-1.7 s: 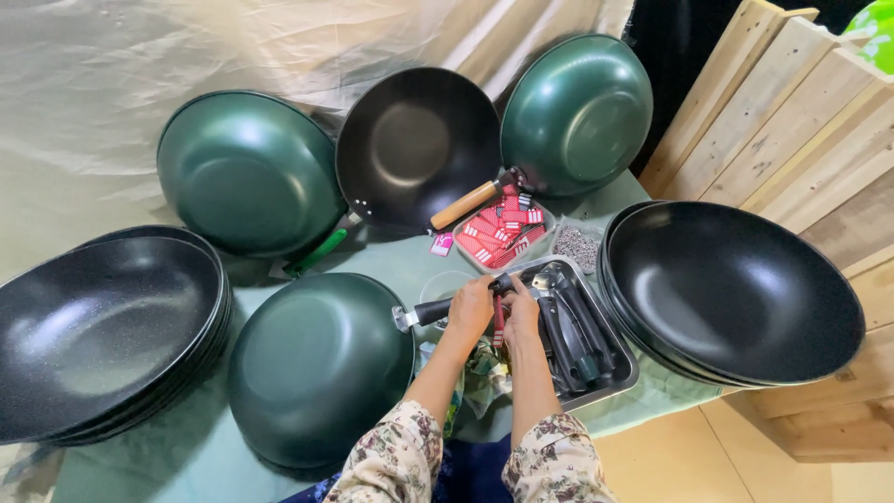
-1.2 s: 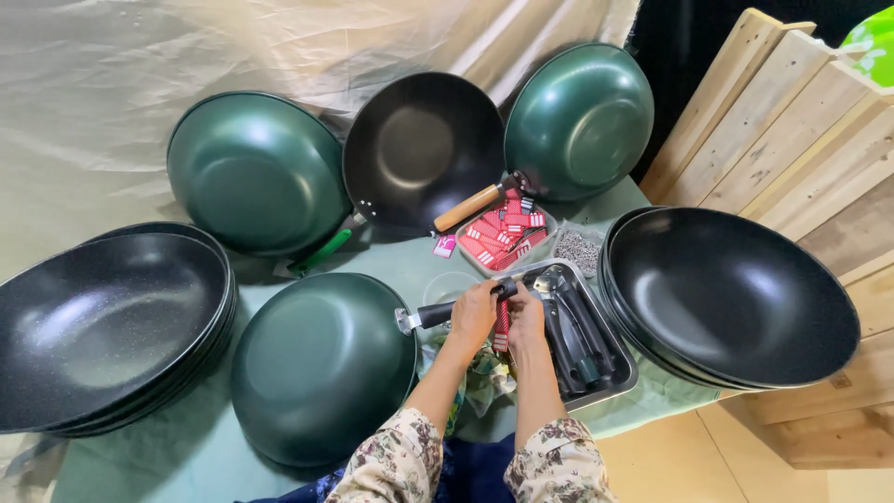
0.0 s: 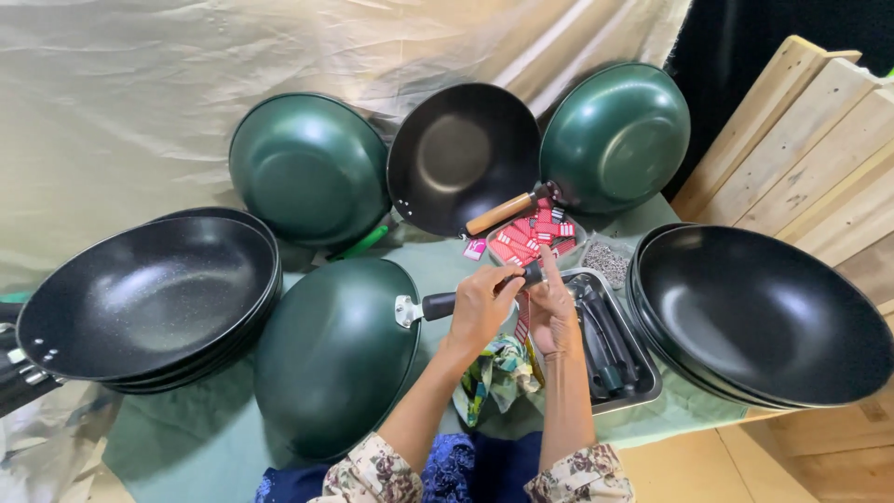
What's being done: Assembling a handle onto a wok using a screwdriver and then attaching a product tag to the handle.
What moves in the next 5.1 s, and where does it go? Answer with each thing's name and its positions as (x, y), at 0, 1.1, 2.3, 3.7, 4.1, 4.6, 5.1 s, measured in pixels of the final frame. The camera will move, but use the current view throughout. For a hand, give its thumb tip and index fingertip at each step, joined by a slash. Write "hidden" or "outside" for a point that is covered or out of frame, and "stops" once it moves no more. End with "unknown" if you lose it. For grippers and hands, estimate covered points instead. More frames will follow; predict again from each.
left hand: (521, 278)/(521, 272) (517, 284)/(519, 271) (519, 302)/(507, 272) (514, 293)/(506, 266) stops
right hand: (533, 292)/(548, 254) (527, 291)/(563, 251) (527, 292)/(557, 254) (534, 290)/(536, 274) (527, 282)/(528, 278) stops

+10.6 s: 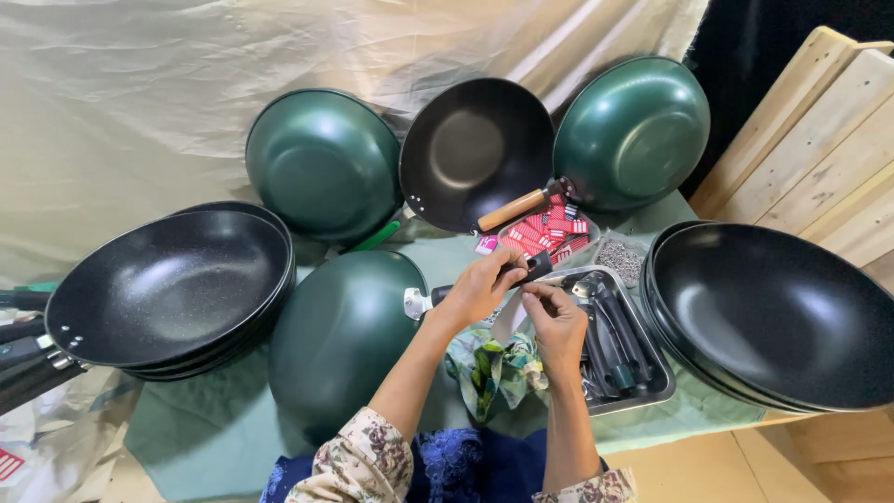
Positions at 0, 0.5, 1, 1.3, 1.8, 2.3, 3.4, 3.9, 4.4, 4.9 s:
red and white product tag: (507, 317) (538, 321) (537, 319) (539, 316) (542, 301) (545, 286) (520, 301) (511, 306) (529, 290) (528, 291)
left hand: (523, 272)/(522, 268) (521, 272)/(522, 272) (522, 275)/(523, 272) (524, 277)/(526, 272) (524, 283)/(527, 274) (525, 276)/(528, 270) (527, 280)/(532, 273) stops
right hand: (525, 297)/(526, 288) (532, 291)/(534, 282) (533, 285)/(531, 286) (534, 282)/(532, 283) (537, 284)/(551, 279) (543, 287)/(577, 256) (543, 285)/(547, 277) (537, 285)/(545, 277) (536, 302)/(540, 288) (552, 292)/(547, 286)

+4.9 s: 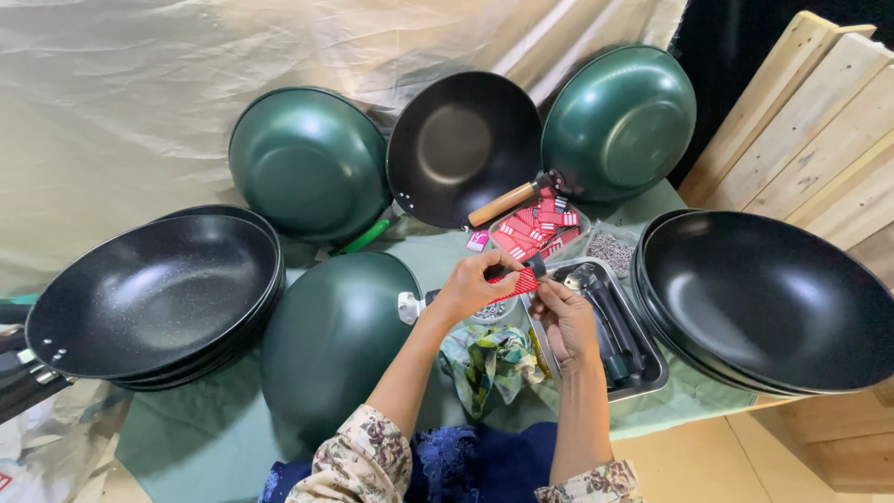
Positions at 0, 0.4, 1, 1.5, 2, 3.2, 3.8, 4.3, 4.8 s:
right hand: (542, 286)/(538, 279) (531, 278)/(532, 279) (534, 283)/(539, 283) (536, 290)/(542, 275) (547, 284)/(553, 249) (540, 282)/(557, 249) (539, 286)/(561, 254) (541, 287)/(564, 255) (550, 287)/(569, 254)

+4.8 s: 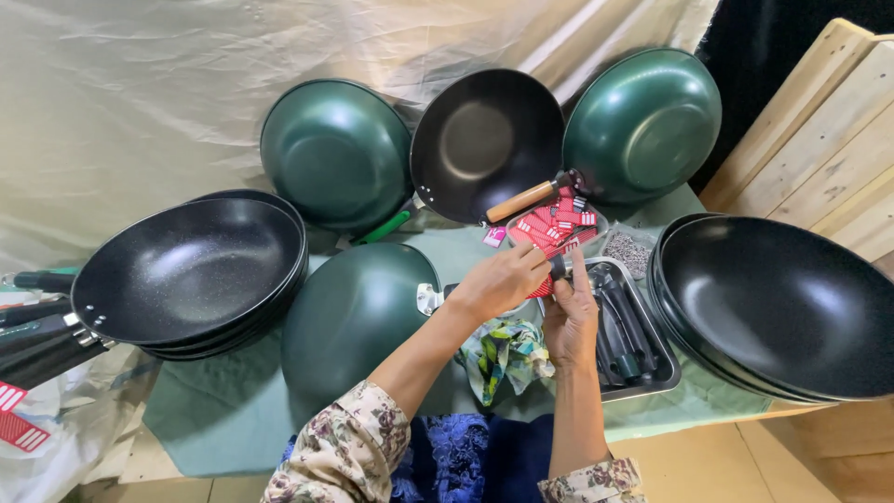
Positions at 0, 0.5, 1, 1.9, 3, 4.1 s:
green wok with black handle: (362, 337) (371, 337) (378, 339) (375, 335) (315, 333) (297, 355)
red and white product tag: (541, 288) (552, 294) (553, 308) (529, 326) (475, 276) (482, 288)
left hand: (539, 268)/(539, 272) (543, 274)/(544, 278) (544, 285)/(540, 295) (535, 298)/(536, 294) (475, 214)/(471, 194) (465, 242)/(463, 228)
right hand: (559, 283)/(579, 251) (565, 285)/(570, 269) (560, 294)/(568, 285) (543, 305)/(542, 290) (490, 231)/(492, 182) (491, 240)/(491, 229)

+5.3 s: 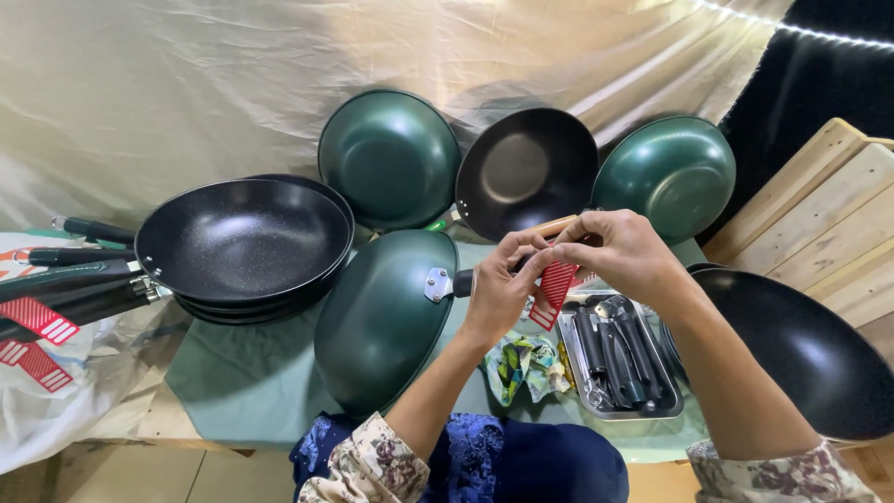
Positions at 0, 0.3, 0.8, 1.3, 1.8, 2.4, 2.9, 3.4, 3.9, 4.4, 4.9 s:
red and white product tag: (552, 292) (554, 296) (557, 298) (551, 293) (551, 289) (534, 292) (539, 288) (554, 296) (554, 309) (550, 316) (546, 311)
left hand: (552, 252)/(547, 248) (554, 254)/(552, 251) (560, 268)/(569, 253) (560, 266)/(563, 252) (555, 264)/(551, 248) (542, 320)/(546, 310) (545, 297)/(547, 285) (549, 299)/(546, 290) (546, 276)/(547, 270) (545, 278)/(546, 271) (539, 273)/(539, 259)
right hand: (556, 252)/(559, 246) (562, 253)/(561, 247) (562, 257)/(563, 247) (560, 252)/(559, 241) (558, 247)/(558, 239) (551, 245)/(550, 239) (549, 246)/(549, 238) (556, 247)/(556, 243) (559, 265)/(556, 257) stops

